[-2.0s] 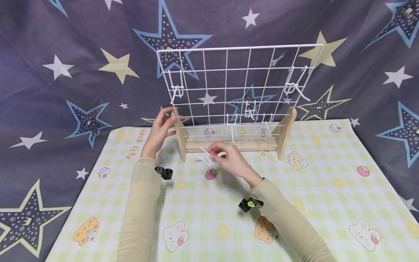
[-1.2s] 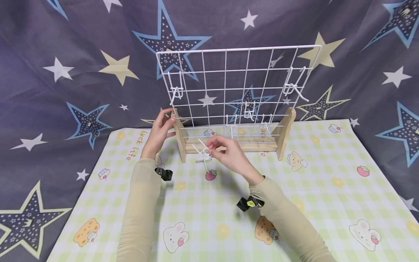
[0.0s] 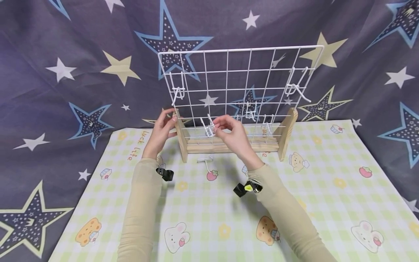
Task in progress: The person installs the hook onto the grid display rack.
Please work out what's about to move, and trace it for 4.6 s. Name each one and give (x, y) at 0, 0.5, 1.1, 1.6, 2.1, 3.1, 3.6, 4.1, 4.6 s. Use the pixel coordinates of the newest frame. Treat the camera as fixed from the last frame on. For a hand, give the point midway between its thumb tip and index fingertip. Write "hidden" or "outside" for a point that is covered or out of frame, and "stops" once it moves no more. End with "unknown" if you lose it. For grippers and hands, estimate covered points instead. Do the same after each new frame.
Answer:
white wire hook: (209, 129) (214, 119) (219, 111) (215, 117) stops
right hand: (209, 127) (214, 118) (217, 111) (215, 117) (217, 121) (210, 136) (204, 145) (203, 155) (205, 159)

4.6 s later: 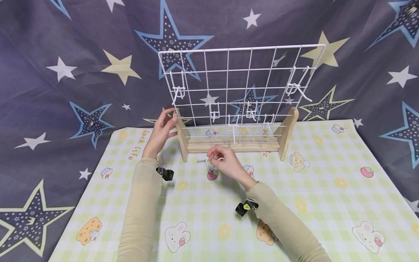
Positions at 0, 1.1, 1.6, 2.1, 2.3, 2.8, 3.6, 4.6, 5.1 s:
white wire hook: (206, 161) (206, 161) (205, 160) (203, 161) (203, 163) (206, 169) stops
right hand: (205, 158) (202, 167) (206, 166) (207, 164) (207, 162) (203, 162) (205, 165) (206, 167) (205, 162)

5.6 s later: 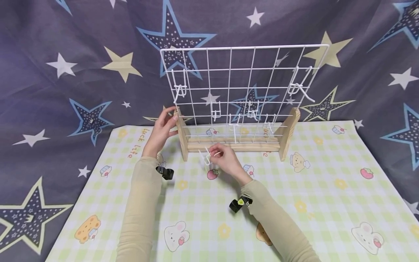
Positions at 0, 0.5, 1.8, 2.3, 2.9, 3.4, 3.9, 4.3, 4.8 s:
white wire hook: (206, 159) (204, 150) (204, 134) (199, 130) (198, 126) stops
right hand: (205, 155) (204, 147) (204, 131) (199, 128) (198, 124) stops

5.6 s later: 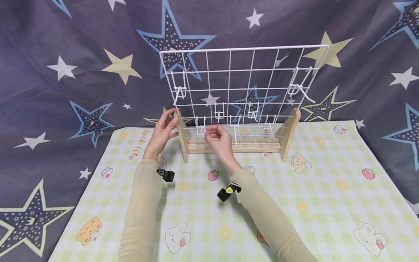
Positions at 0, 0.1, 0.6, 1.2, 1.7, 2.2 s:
right hand: (201, 132) (202, 134) (203, 141) (210, 148) (217, 153) (230, 155)

